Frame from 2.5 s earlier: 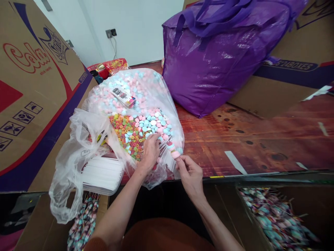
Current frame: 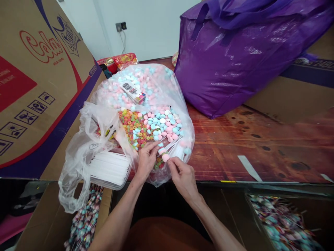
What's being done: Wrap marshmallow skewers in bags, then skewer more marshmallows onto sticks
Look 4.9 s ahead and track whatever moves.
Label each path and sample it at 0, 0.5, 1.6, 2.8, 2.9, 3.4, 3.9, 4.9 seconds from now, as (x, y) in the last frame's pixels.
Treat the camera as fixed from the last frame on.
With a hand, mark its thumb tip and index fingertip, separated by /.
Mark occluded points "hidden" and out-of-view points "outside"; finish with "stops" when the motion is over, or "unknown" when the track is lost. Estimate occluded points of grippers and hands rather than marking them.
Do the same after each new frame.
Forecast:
marshmallow skewer: (165, 157) (167, 155) (228, 139) stops
blue marshmallow: (161, 145) (161, 144) (225, 128) stops
left hand: (158, 147)/(161, 141) (159, 146)/(162, 140) (155, 140)/(159, 136) (154, 142)/(153, 140) (154, 142)/(153, 139) (156, 148)/(157, 144) (159, 153)/(163, 147) (152, 142)/(156, 141)
right hand: (170, 161)/(167, 167) (171, 159)/(168, 165) (173, 148)/(169, 150) (168, 168)/(163, 164) (168, 167)/(162, 164) (164, 165)/(159, 161) (164, 156)/(166, 165) (165, 160)/(162, 158)

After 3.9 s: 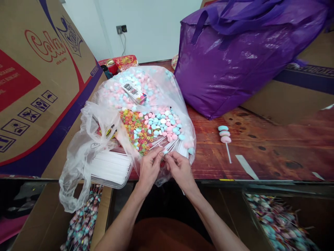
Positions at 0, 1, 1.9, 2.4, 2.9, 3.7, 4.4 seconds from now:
marshmallow skewer: (167, 160) (166, 157) (167, 159) (166, 159) (169, 154) (175, 151) (174, 152)
left hand: (160, 152)/(164, 147) (153, 142)/(157, 140) (160, 147)/(162, 146) (156, 141)/(155, 141) (167, 146)/(162, 144) (162, 135)/(167, 133) (159, 151)/(162, 145)
right hand: (165, 155)/(168, 164) (167, 159)/(163, 158) (168, 158)/(166, 164) (167, 160)/(166, 168) (170, 156)/(171, 166) (178, 156)/(177, 165) (177, 157)/(176, 165)

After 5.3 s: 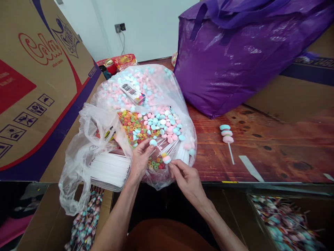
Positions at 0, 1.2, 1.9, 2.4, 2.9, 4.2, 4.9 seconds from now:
marshmallow skewer: (166, 159) (164, 155) (170, 153) (170, 154) (169, 155) (165, 159) (181, 153)
left hand: (155, 145)/(153, 139) (157, 150)/(161, 144) (151, 137)/(153, 135) (151, 138)/(154, 135) (158, 141)/(156, 139) (160, 150)/(153, 147) (169, 143)/(172, 141)
right hand: (171, 165)/(170, 172) (167, 158)/(169, 168) (173, 159)/(174, 168) (173, 159)/(172, 167) (172, 160)/(172, 167) (168, 164)/(168, 172) (184, 159)/(182, 168)

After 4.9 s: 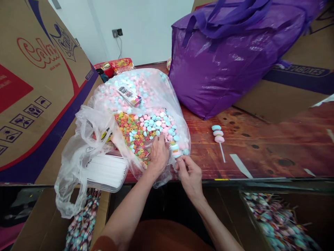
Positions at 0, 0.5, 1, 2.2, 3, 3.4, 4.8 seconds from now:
marshmallow skewer: (176, 153) (175, 154) (174, 154) (174, 154) (161, 159) (160, 159) (198, 147)
pink marshmallow: hidden hidden hidden (157, 142) (152, 142) (154, 145) (191, 135)
left hand: (165, 144)/(168, 142) (160, 134)/(161, 136) (160, 137)/(163, 137) (165, 143)/(161, 139) (151, 142)/(152, 136) (152, 146)/(154, 140) (155, 141)/(155, 136)
right hand: (179, 159)/(177, 167) (178, 159)/(176, 167) (177, 159)/(175, 167) (177, 160)/(175, 167) (164, 164)/(165, 172) (161, 162)/(163, 171) (207, 156)/(203, 162)

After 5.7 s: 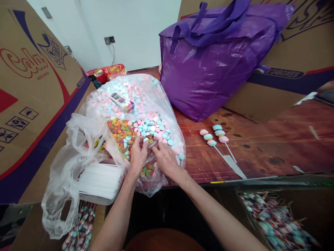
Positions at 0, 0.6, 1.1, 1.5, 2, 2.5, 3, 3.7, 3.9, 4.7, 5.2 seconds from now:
white skewer stick with marshmallow: hidden hidden hidden (165, 178) (171, 178) (160, 158) (156, 154) (158, 162) (159, 164) (155, 166) (158, 158)
left hand: (147, 142)/(146, 139) (146, 145)/(145, 141) (145, 148)/(144, 145) (146, 149)/(147, 145) (162, 147)/(168, 146) (154, 157)/(155, 155) (152, 155)/(152, 154) (148, 150)/(146, 151) (149, 151)/(146, 146) (149, 159)/(149, 154) (141, 147)/(144, 141)
right hand: (156, 157)/(152, 151) (154, 152)/(155, 144) (153, 149)/(155, 144) (158, 165)/(162, 156) (165, 166)/(171, 158) (157, 156)/(157, 154) (154, 155)/(151, 153) (161, 168)/(156, 165) (162, 171)/(156, 168) (156, 171)/(158, 180) (159, 160)/(162, 169)

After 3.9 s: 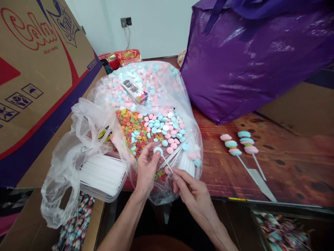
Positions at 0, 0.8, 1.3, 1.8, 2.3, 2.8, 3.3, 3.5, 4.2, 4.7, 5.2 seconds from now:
white skewer stick with marshmallow: (170, 167) (165, 169) (169, 160) (166, 160) (165, 162) (166, 161) (186, 159) (185, 159) (185, 159) stops
left hand: (160, 150)/(156, 144) (158, 159)/(159, 154) (150, 144)/(154, 138) (156, 144)/(155, 141) (160, 150)/(157, 144) (161, 155)/(164, 151) (166, 145)/(172, 140) (162, 146)/(168, 142) (162, 146)/(166, 147) (164, 142)/(165, 139) (166, 149)/(171, 145)
right hand: (174, 176)/(166, 170) (167, 175)/(168, 186) (170, 162)/(172, 173) (169, 165)/(167, 173) (168, 167)/(166, 174) (168, 167)/(165, 173) (185, 163)/(186, 175) (186, 164)/(186, 175) (186, 165)/(186, 176) (185, 166)/(184, 176) (184, 166)/(182, 175)

